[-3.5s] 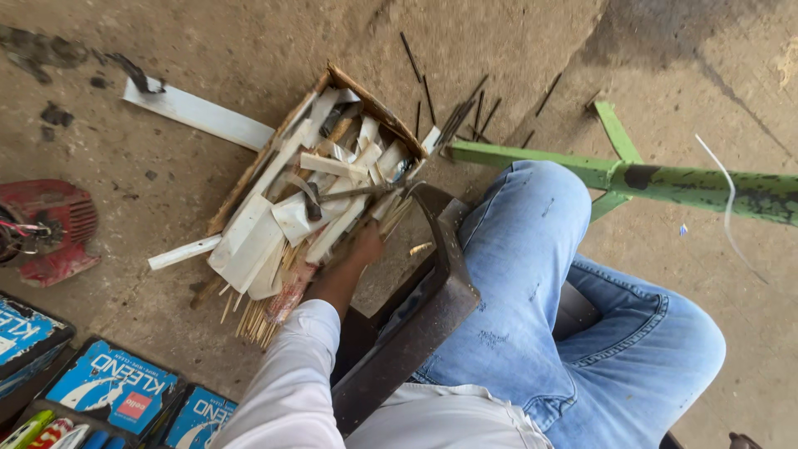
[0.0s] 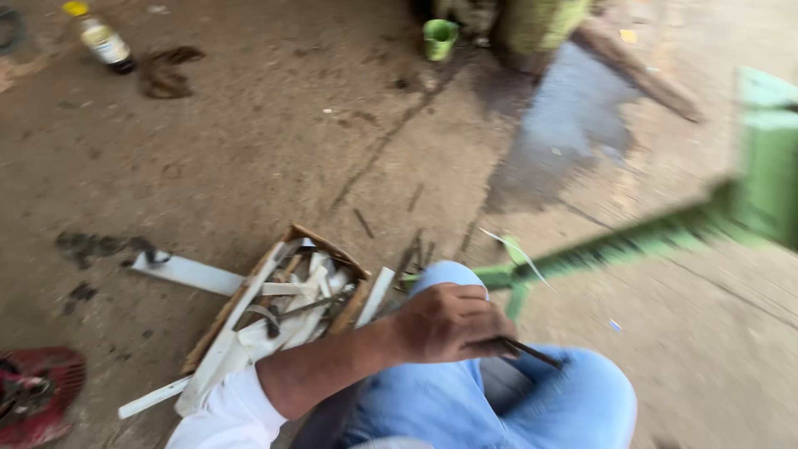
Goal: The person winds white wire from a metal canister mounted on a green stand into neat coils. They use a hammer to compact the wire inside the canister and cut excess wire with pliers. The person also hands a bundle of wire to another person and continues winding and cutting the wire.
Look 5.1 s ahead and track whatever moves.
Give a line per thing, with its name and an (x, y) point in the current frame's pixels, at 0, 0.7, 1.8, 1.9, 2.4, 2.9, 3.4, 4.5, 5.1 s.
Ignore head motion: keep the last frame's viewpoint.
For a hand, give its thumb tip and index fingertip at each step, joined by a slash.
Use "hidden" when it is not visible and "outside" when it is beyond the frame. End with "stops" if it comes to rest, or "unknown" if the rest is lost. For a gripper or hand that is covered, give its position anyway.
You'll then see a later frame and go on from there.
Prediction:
green swivel cradle of the stand: (767, 156) (767, 156) (767, 156) (767, 156) (767, 156) (772, 178) (775, 182) outside outside
thin dark stick: (530, 352) outside hidden hidden hidden hidden hidden hidden hidden
thin dark stick: (505, 345) outside outside outside outside outside outside outside outside
left hand: (505, 351)/(506, 331) outside (757, 309)/outside (767, 312)/outside (785, 320)/outside (789, 313)/outside outside (772, 359)/outside (784, 220)/outside
right hand: (623, 444)/(648, 419) outside outside outside outside outside outside outside outside

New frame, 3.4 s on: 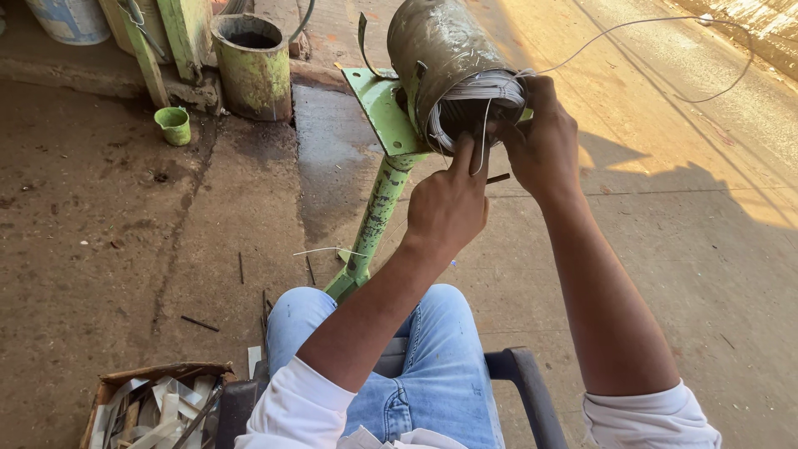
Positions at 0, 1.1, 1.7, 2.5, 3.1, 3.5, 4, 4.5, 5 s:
metal canister with white wire windings: (454, 72) (460, 66) (462, 68) (455, 73) (456, 64) (445, 61) (443, 59) (449, 66) (446, 72)
green swivel cradle of the stand: (391, 118) (422, 120) (422, 120) (422, 120) (422, 120) (422, 120) (422, 120) (422, 120) (396, 125)
thin dark stick: (496, 178) (482, 209) (479, 150) (447, 143) hidden hidden hidden hidden hidden
left hand: (475, 195)/(475, 134) (456, 215)/(480, 174) (400, 136)/(414, 127) (397, 142)/(402, 133) (406, 94)/(433, 38) (407, 91)/(437, 36) (417, 86)/(442, 36) (351, 5)/(340, 4) (347, 21)/(368, 31)
right hand: (493, 122)/(523, 90) (508, 212)/(513, 204) (494, 183)/(503, 184) (446, 173)/(459, 175) (426, 138)/(435, 134) (423, 123)/(439, 111) (426, 107)/(436, 116) (446, 152)/(446, 142) (491, 147)/(488, 138)

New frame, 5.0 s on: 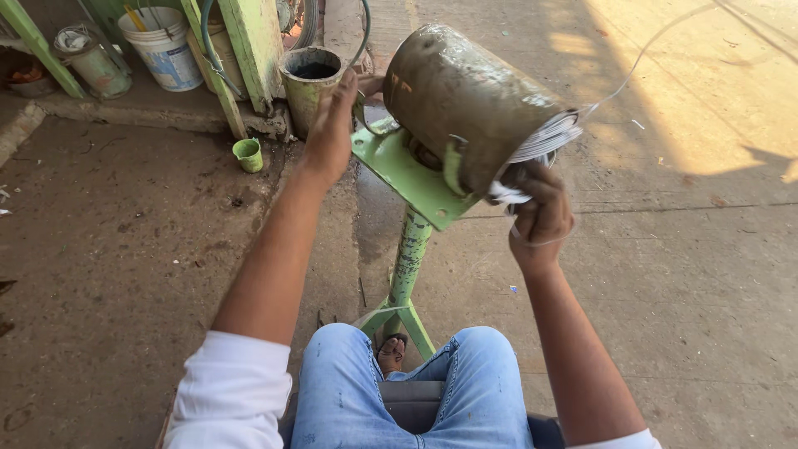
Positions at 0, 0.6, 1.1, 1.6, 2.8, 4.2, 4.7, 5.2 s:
metal canister with white wire windings: (474, 110) (473, 97) (474, 92) (447, 97) (457, 111) hidden hidden hidden
green swivel cradle of the stand: (411, 177) (406, 151) stops
left hand: (354, 78)/(388, 77) (422, 124)/(397, 62) (441, 67)/(476, 50) (444, 90)/(447, 82) (442, 209)/(445, 184) (140, 424)/(133, 409) outside (236, 442)/outside
right hand: (530, 190)/(524, 180) (538, 157)/(557, 129) (506, 143)/(530, 88) (544, 154)/(554, 123) (481, 211)/(470, 186) (535, 311)/(559, 286) unknown

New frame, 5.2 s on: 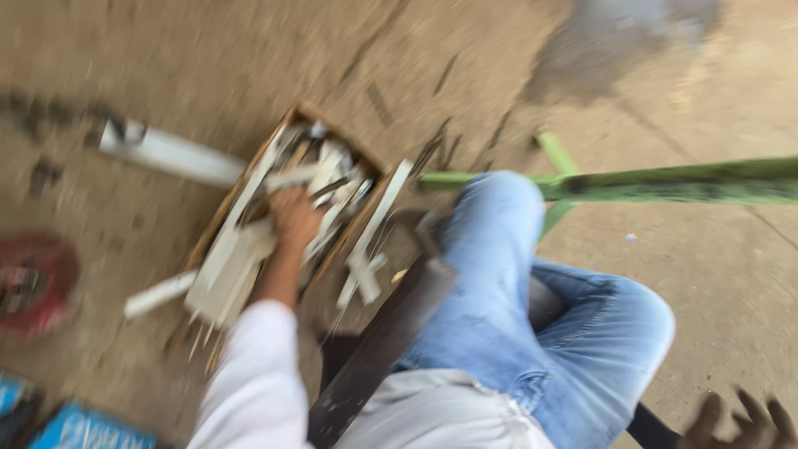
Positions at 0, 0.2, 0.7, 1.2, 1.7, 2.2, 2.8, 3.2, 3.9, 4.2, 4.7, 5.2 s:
hammer: (312, 195) (365, 203) (781, 271) outside outside outside outside outside outside outside outside outside
left hand: (330, 197)/(306, 188) (297, 187)/(290, 188) (695, 299)/(783, 331) outside unknown

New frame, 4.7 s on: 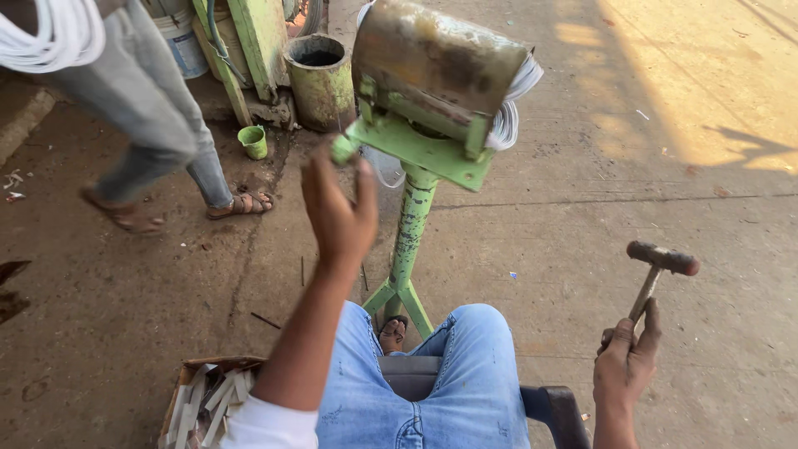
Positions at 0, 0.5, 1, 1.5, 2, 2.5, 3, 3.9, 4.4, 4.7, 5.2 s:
metal canister with white wire windings: (443, 65) (450, 87) (449, 84) (444, 91) (444, 85) (447, 86) (449, 88) (451, 92) (449, 101) stops
green swivel cradle of the stand: (418, 147) (389, 133) stops
hammer: (650, 284) (652, 272) (488, 190) (494, 187) (485, 158) (517, 169) (512, 172) (446, 172) (499, 179) (505, 251) (164, 379)
left hand: (365, 160)/(343, 136) (496, 236)/(510, 203) (418, 173)/(429, 150) (425, 173)/(435, 154) (430, 173)/(439, 149) (430, 183)/(448, 156) (408, 93)/(392, 97) (396, 111)/(384, 108) (402, 123)/(390, 113) (385, 179)/(369, 166) (183, 382)/(187, 389)
right hand: (623, 322)/(654, 302) (622, 325)/(654, 296) (528, 260)/(526, 227) (521, 237)/(504, 196) (525, 227)/(502, 184) (535, 244)/(538, 199) (511, 239)/(518, 202) (452, 245)/(475, 208) (530, 248)/(519, 207) (510, 306)/(519, 273) (403, 347)/(390, 320)

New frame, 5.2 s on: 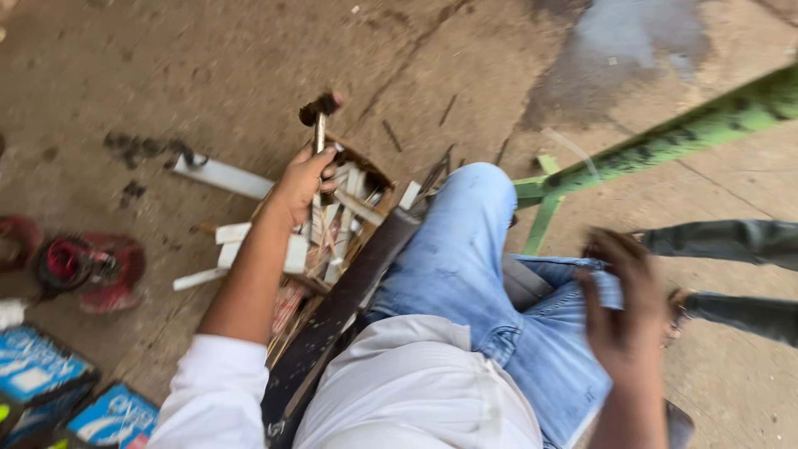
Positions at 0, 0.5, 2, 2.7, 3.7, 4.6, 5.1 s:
hammer: (319, 140) (307, 232) hidden hidden hidden hidden hidden
left hand: (333, 153)/(332, 161) (322, 236)/(311, 238) (570, 219)/(583, 209) (514, 209)/(523, 197) (570, 237)/(574, 211) (635, 288)/(651, 260) outside
right hand: (580, 278)/(594, 246) (731, 391)/(747, 386) outside outside (541, 257)/(537, 252) outside outside

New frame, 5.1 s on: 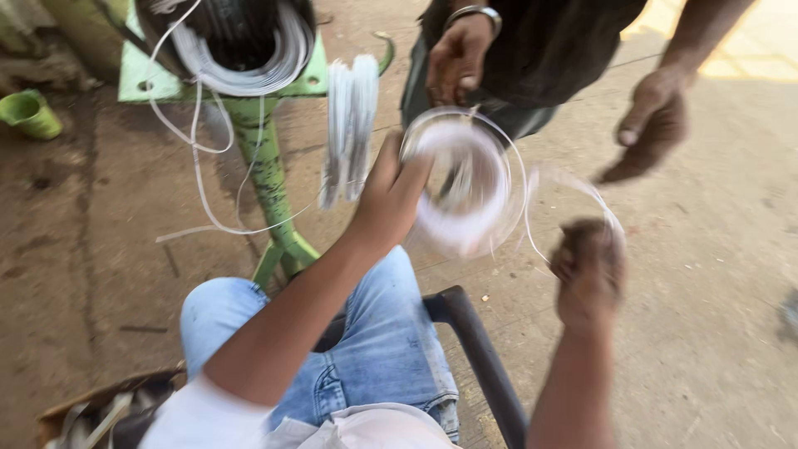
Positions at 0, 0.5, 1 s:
roll of pale pink binding strip: (459, 185) (218, 314) outside
right hand: (590, 224)/(569, 229) (334, 230)/(318, 237) (358, 299)/(375, 310)

